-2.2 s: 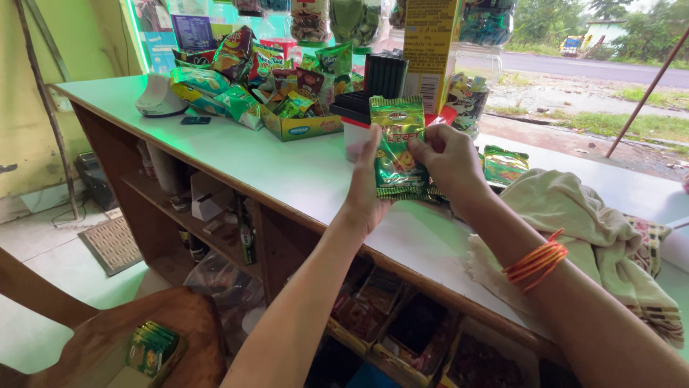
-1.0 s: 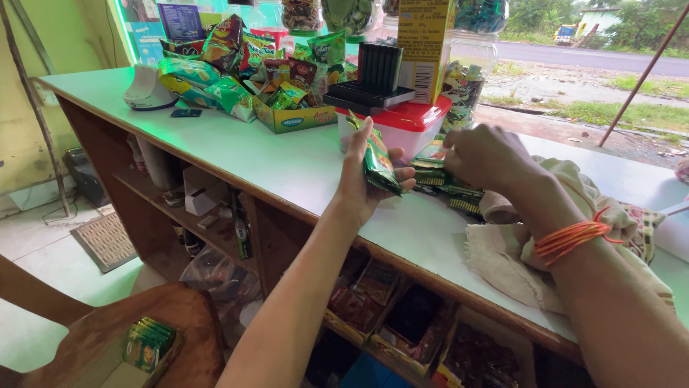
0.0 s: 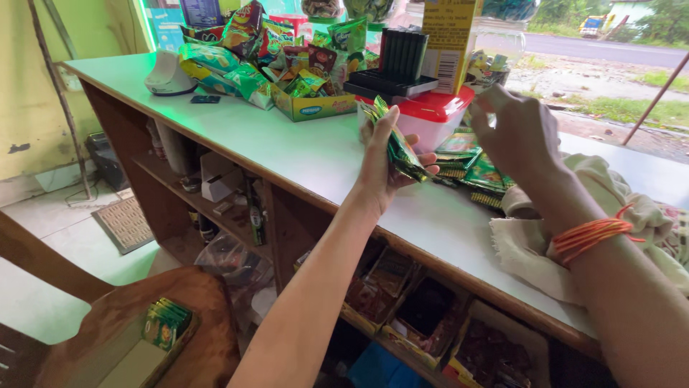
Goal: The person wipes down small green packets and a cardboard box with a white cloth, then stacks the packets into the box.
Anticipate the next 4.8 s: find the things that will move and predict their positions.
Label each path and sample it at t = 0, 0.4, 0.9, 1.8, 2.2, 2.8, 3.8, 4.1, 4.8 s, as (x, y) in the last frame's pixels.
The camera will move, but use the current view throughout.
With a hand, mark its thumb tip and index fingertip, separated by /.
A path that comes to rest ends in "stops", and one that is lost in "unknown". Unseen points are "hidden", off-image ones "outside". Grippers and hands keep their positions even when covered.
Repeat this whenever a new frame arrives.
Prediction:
small green packet: (487, 172) (494, 163) (523, 59) hidden hidden hidden hidden hidden hidden
small green packet: hidden hidden hidden hidden hidden (458, 154) (405, 85) (391, 119) hidden
left hand: (392, 110)/(390, 119) (396, 109)/(386, 117) (396, 109)/(388, 118) (369, 104)/(378, 113) (381, 108)/(379, 121) (385, 109)/(382, 122) (373, 109)/(392, 117) (354, 109)/(400, 113) (390, 114)/(400, 123)
right hand: (471, 112)/(478, 101) (488, 161)/(519, 143) (530, 80)/(535, 72) (395, 151)/(397, 122) (460, 108)/(462, 106) (476, 160)/(468, 147) (445, 98)/(456, 91) (427, 132)/(431, 127) (447, 170)/(448, 151)

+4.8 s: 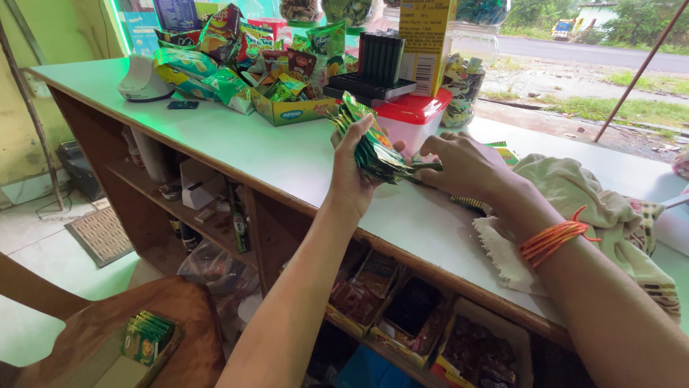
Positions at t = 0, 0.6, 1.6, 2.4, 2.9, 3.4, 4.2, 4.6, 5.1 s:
stack of green packets: (374, 145) (375, 145) (366, 146) (377, 147) (377, 146) (385, 145) (398, 150) (391, 147) (389, 150)
small green packet: (426, 165) (427, 139) (365, 121) hidden hidden hidden hidden hidden hidden
small green packet: hidden hidden hidden (465, 172) (466, 174) (458, 104) (406, 136) hidden hidden
left hand: (367, 118)/(378, 126) (366, 117)/(366, 121) (331, 109)/(374, 108) (362, 114)/(377, 117) (368, 116)/(373, 121) (387, 120)/(369, 114) (411, 135)/(382, 111) (394, 122)/(377, 119) (391, 123)/(378, 119)
right hand: (425, 172)/(426, 153) (444, 142)/(447, 137) (402, 140)/(408, 139) (458, 124)/(468, 115) (463, 163)/(492, 159) (451, 104)/(473, 83) (413, 116)/(415, 110) (435, 154)/(446, 133) (432, 177)/(430, 155)

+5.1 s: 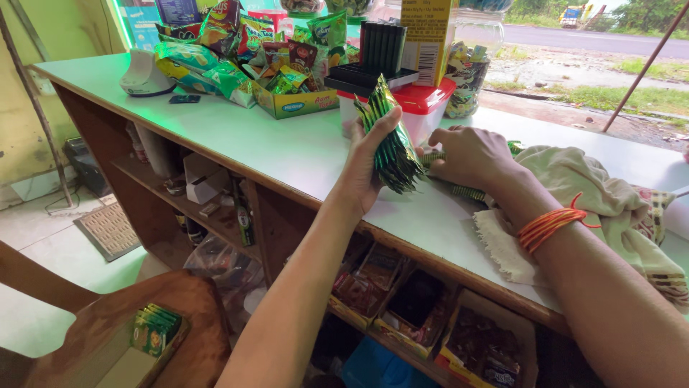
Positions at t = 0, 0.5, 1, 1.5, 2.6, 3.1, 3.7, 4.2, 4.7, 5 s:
stack of green packets: (392, 140) (390, 140) (374, 133) (370, 139) (144, 222) (80, 282) (85, 328) (87, 355) (103, 342) (105, 333)
small green packet: (433, 158) (465, 65) (376, 103) hidden hidden hidden hidden hidden hidden hidden
left hand: (394, 112)/(381, 108) (387, 113)/(378, 110) (348, 100)/(379, 99) (362, 106)/(366, 107) (166, 187)/(88, 151) (70, 255)/(13, 254) (46, 315)/(27, 295) (69, 345)/(70, 343) (91, 345)/(92, 333) (114, 341)/(95, 337)
right hand: (436, 167)/(434, 145) (471, 83)/(485, 82) (405, 123)/(413, 113) (412, 149)/(392, 127) (164, 243)/(177, 183) (114, 290)/(144, 242) (103, 335)/(143, 277) (98, 367)/(130, 317) (110, 352)/(129, 317) (116, 340)/(127, 313)

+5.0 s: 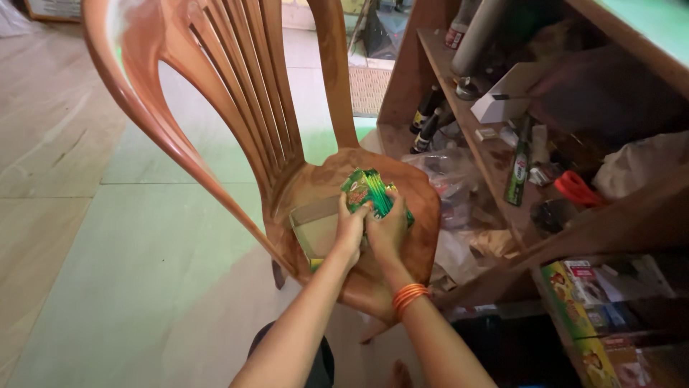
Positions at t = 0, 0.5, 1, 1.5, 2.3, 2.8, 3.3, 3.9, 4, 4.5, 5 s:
left hand: (367, 206)/(353, 190) (366, 205)/(361, 196) (373, 201)/(356, 196) (369, 205)/(356, 201) outside unknown
right hand: (368, 207)/(389, 192) (368, 211)/(380, 196) (372, 219)/(382, 195) (373, 224)/(382, 199) outside unknown

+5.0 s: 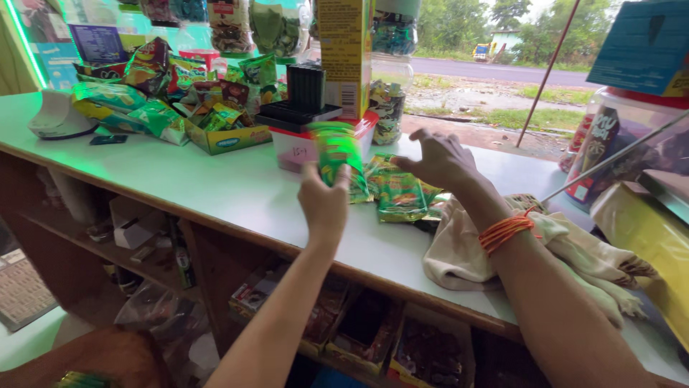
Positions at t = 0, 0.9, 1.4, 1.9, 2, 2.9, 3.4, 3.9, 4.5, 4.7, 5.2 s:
stack of green packets: (336, 153) (333, 179) (362, 188) (325, 185) (327, 187) (315, 183) (319, 185) stops
small green packet: (401, 196) (419, 167) (364, 186) hidden hidden hidden hidden hidden hidden hidden hidden
small green packet: hidden hidden hidden (370, 179) (370, 177) (321, 175) hidden hidden hidden hidden hidden
small green packet: hidden hidden hidden hidden hidden hidden (376, 207) (375, 171) (322, 186) hidden hidden
left hand: (350, 172)/(335, 165) (314, 150)/(345, 160) (331, 149)/(371, 155) (315, 156)/(330, 168) (315, 157)/(330, 168) (302, 155)/(329, 156) (322, 165)/(325, 169) (312, 157)/(328, 168) (303, 156)/(337, 166) (312, 162)/(323, 166) (319, 164)/(326, 168)
right hand: (391, 164)/(412, 137) (436, 142)/(433, 136) (370, 144)/(368, 141) (368, 182)/(385, 163) (358, 195)/(380, 169) (332, 205)/(318, 161) (369, 230)/(381, 195) (387, 176)/(392, 166) (350, 197)/(348, 185) (359, 180)/(357, 172) (379, 181)/(379, 174)

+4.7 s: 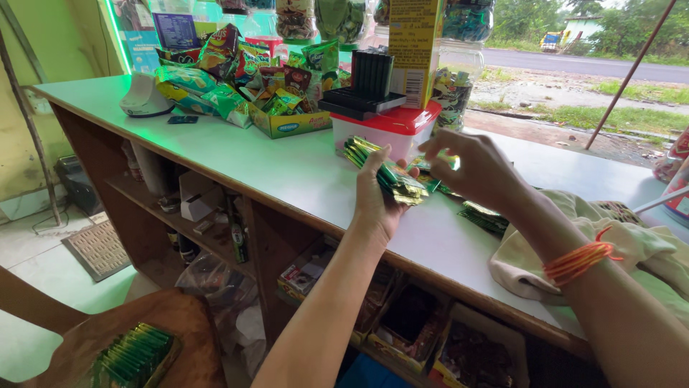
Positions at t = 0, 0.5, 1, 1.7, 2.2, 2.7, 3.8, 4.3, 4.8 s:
stack of green packets: (388, 172) (388, 174) (388, 172) (380, 173) (383, 172) (382, 171) (374, 166) (372, 163) (370, 180)
small green packet: hidden (429, 165) (406, 122) (391, 165) hidden hidden hidden hidden hidden
small green packet: hidden hidden hidden hidden (426, 165) (437, 148) (377, 156) hidden hidden
left hand: (383, 148)/(391, 153) (391, 150)/(394, 155) (368, 143)/(391, 151) (363, 142)/(381, 150) (354, 142)/(383, 146) (358, 142)/(381, 146) (347, 140)/(384, 132) (395, 163)/(362, 136) (397, 186)/(355, 147)
right hand: (433, 170)/(431, 161) (447, 173)/(447, 165) (441, 144)/(451, 137) (432, 172)/(425, 160) (427, 198)/(425, 181) (452, 152)/(459, 145) (417, 167)/(416, 160) (387, 179)/(389, 144) (373, 233)/(366, 186)

